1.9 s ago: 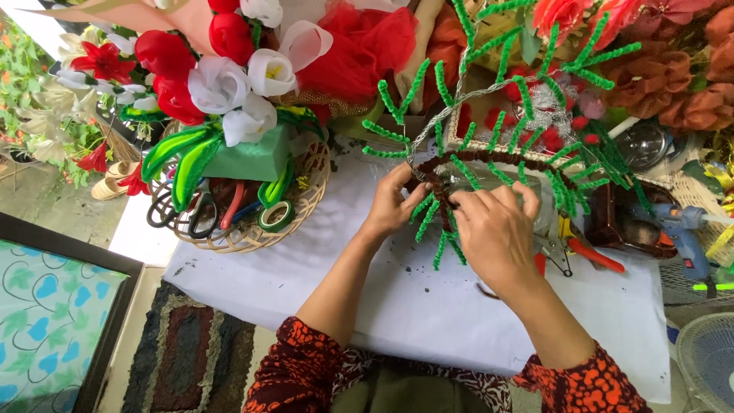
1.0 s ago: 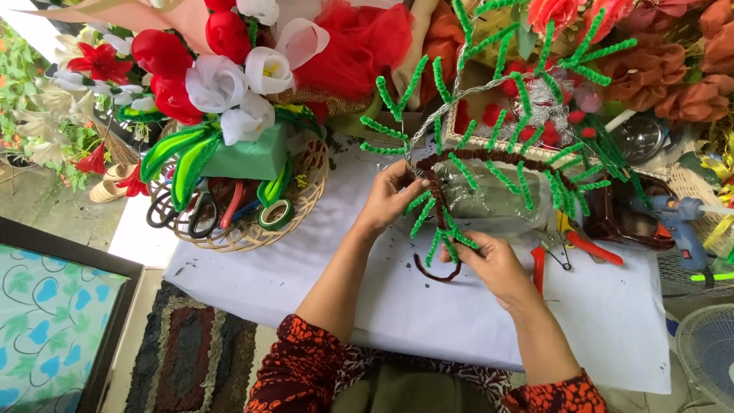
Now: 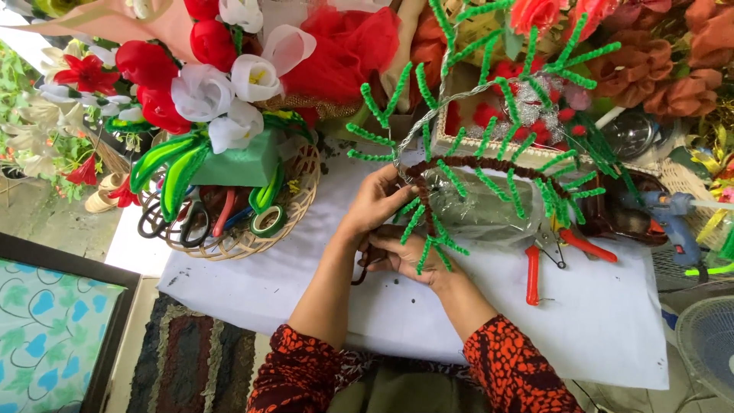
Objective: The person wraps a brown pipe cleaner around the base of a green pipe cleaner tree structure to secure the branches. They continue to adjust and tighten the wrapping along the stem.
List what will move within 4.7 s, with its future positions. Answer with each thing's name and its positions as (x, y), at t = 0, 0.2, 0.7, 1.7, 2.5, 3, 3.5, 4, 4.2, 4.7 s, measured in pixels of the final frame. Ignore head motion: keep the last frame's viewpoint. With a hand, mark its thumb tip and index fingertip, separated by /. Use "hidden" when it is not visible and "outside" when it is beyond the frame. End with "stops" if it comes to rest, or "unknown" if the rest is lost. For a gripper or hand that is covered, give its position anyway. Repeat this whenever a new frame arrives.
brown pipe cleaner: (365, 264) (365, 260) (373, 247) (375, 249) (378, 248) (377, 248) (376, 248) (371, 247) (369, 247) (393, 201)
right hand: (371, 238)/(367, 239) (369, 236)/(364, 237) (462, 251)/(445, 245) (461, 215)/(451, 212) (465, 210)/(455, 209) (464, 208)/(459, 211) (451, 205)/(449, 193) (425, 207)/(431, 185) stops

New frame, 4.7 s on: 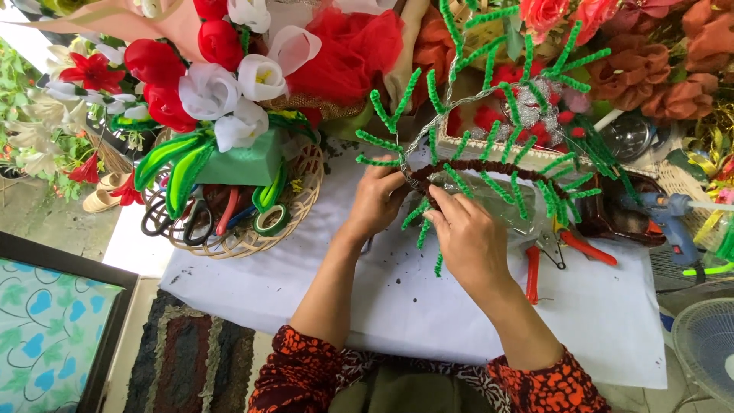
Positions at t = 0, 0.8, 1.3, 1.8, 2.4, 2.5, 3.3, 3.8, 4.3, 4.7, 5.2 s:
brown pipe cleaner: (396, 201) (408, 184) (413, 179) (415, 176) (421, 163) (425, 160) (442, 167) (453, 144) (463, 131) (462, 134) (476, 141)
left hand: (411, 183)/(409, 187) (426, 192)/(422, 182) (429, 191)/(423, 174) (428, 190)/(425, 169) (433, 193)/(436, 180) (434, 192)/(437, 182) (429, 200)/(431, 187) (427, 197)/(409, 185) (431, 196)/(427, 183) (432, 194)/(427, 187) (427, 192)/(422, 188)
right hand: (428, 210)/(433, 189) (429, 213)/(434, 191) (431, 213)/(438, 191) (461, 220)/(447, 192) (448, 217)/(448, 183) (449, 217)/(445, 185) (454, 215)/(442, 199) (446, 231)/(443, 197) (443, 243)/(445, 196) stops

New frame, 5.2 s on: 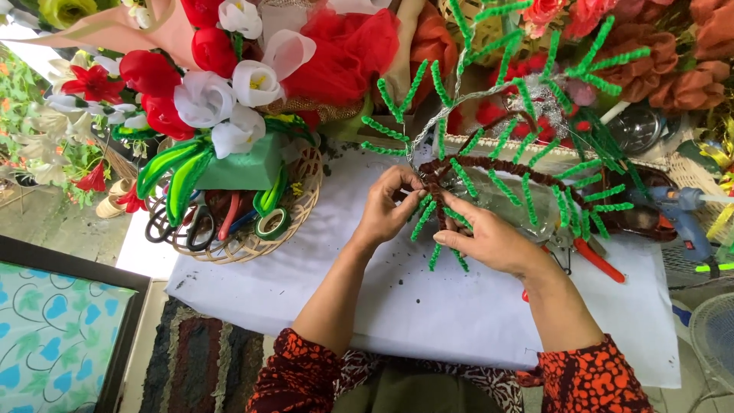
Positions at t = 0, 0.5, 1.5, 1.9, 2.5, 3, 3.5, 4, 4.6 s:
brown pipe cleaner: (473, 138) (471, 140) (464, 146) (471, 144) (472, 143) (474, 150) (465, 154) (454, 170) (445, 178)
left hand: (424, 191)/(419, 187) (421, 190)/(418, 184) (416, 190)/(416, 184) (419, 194)/(418, 187) (425, 197)/(418, 192) (412, 182)/(409, 182) (411, 180)/(407, 174) (407, 182)/(405, 174) (402, 174)/(406, 172)

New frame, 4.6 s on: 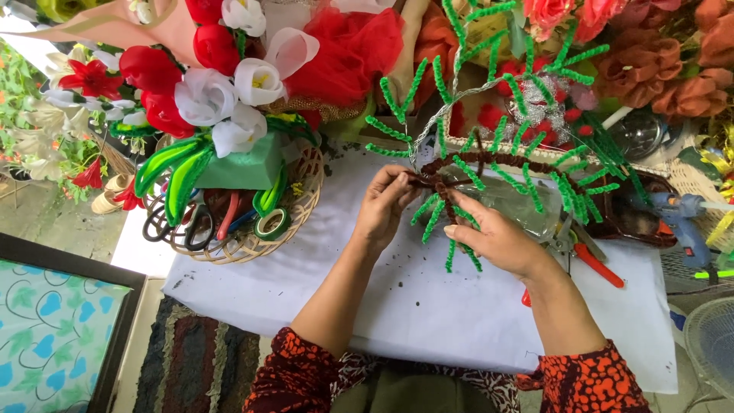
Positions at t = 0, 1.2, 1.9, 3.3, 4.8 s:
brown pipe cleaner: (450, 180) (416, 186) (399, 178) (395, 191) (443, 160)
left hand: (406, 175)/(410, 174) (404, 181)/(408, 177) (383, 168)/(388, 169) (352, 165)/(379, 178) (426, 189)/(430, 185)

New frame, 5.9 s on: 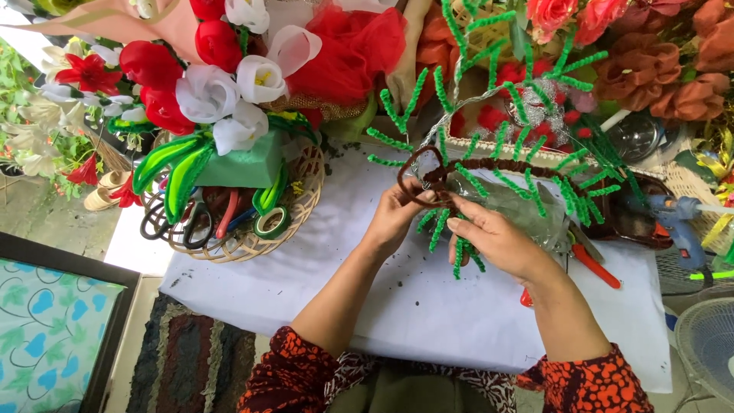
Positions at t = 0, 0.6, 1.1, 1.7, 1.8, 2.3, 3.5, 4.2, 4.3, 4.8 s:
brown pipe cleaner: (408, 166) (406, 163) (419, 154) (422, 156) (422, 156) (420, 157) (440, 161) (431, 178) (427, 193) (419, 197)
left hand: (436, 193)/(434, 189) (439, 190)/(443, 183) (438, 187)/(443, 176) (427, 194)/(422, 192) (428, 195)/(426, 191) (434, 199)/(435, 192) (429, 203)/(426, 200) (432, 204)/(423, 200) (425, 198)/(418, 200) (418, 200)/(418, 198)

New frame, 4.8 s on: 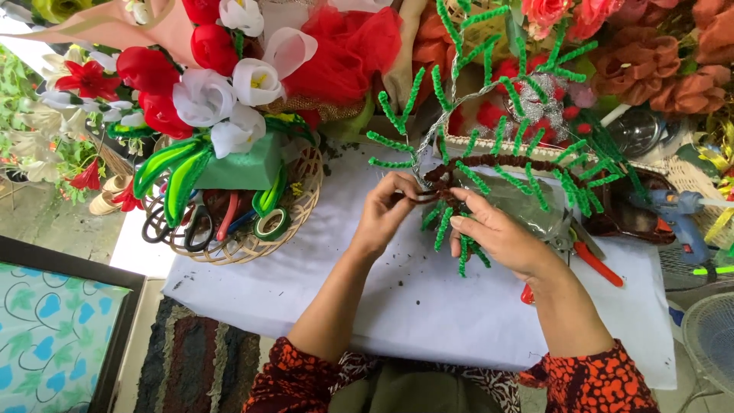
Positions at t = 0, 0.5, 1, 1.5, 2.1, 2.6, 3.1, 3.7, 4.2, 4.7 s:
brown pipe cleaner: (416, 196) (410, 201) (372, 177) (392, 177) (382, 177) (384, 173) (385, 180) (387, 171) (392, 167) (394, 171)
left hand: (416, 199)/(415, 197) (405, 204)/(407, 212) (400, 184)/(401, 170) (415, 186)/(421, 184) (423, 180)/(424, 179) (424, 181)/(427, 179) (425, 178)/(430, 175) (426, 182)/(431, 174) (440, 190)/(439, 173) (443, 197)/(446, 181)
right hand: (457, 221)/(444, 194) (458, 222)/(445, 194) (456, 220)/(444, 190) (457, 220)/(443, 191) (456, 222)/(443, 190) (456, 220)/(444, 190) (457, 221)/(445, 191) (455, 223)/(446, 192) (460, 220)/(453, 192) (458, 213)/(455, 178)

